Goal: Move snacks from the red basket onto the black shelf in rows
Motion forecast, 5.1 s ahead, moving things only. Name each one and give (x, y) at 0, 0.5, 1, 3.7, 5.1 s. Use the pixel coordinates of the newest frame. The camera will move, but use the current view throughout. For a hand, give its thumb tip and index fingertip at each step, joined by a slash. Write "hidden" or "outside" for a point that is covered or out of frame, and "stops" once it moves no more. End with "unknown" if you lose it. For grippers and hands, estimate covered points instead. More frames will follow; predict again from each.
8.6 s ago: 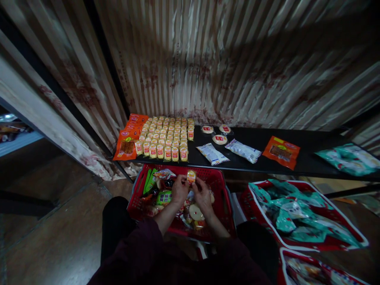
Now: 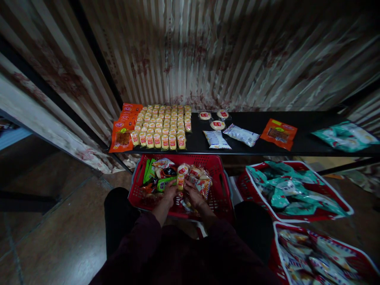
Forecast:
small yellow snack pack with red label: (180, 182) (181, 181) (182, 180) (179, 182) (190, 176)
right hand: (183, 185)/(181, 180) (182, 185)/(180, 179) (182, 186)/(181, 178) (179, 187)/(179, 184) (191, 181)/(192, 176)

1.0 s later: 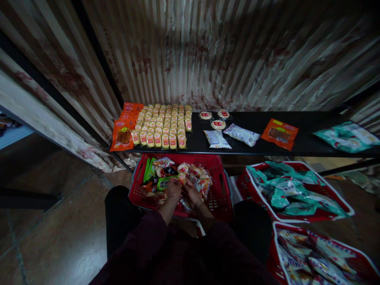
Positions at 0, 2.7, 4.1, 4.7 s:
small yellow snack pack with red label: (182, 179) (179, 181) (190, 176) (199, 150)
left hand: (178, 184)/(178, 181) (177, 187)/(176, 181) (185, 181)/(187, 176) (193, 160)/(196, 153)
right hand: (182, 185)/(181, 177) (179, 186)/(179, 183) (191, 180)/(192, 175) (200, 156)/(201, 152)

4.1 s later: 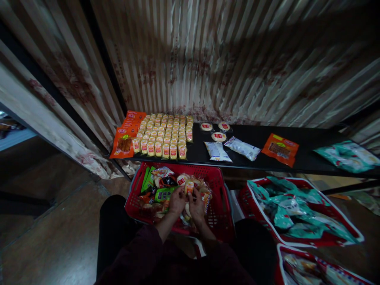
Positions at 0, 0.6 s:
small yellow snack pack with red label: (189, 188) (199, 162)
left hand: (184, 194)/(186, 188) (193, 172)/(196, 164)
right hand: (190, 192)/(191, 187) (200, 168)/(201, 164)

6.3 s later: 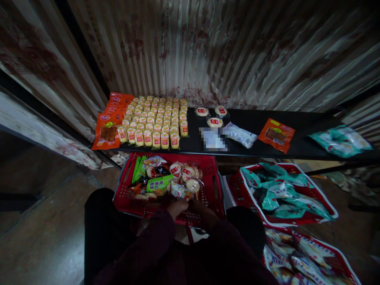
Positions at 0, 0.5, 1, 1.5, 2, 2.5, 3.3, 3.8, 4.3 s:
small yellow snack pack with red label: hidden (186, 198) (177, 189) (173, 190) (173, 186) (173, 184) (172, 184) (169, 184) (167, 184)
left hand: (192, 196)/(190, 194) (183, 193)/(184, 191) (173, 188)/(170, 182) (169, 188)/(167, 180) (171, 194)/(169, 186) (173, 195)/(170, 188) (172, 192)/(170, 183) unknown
right hand: (189, 209)/(187, 209) (188, 185)/(186, 189) unknown

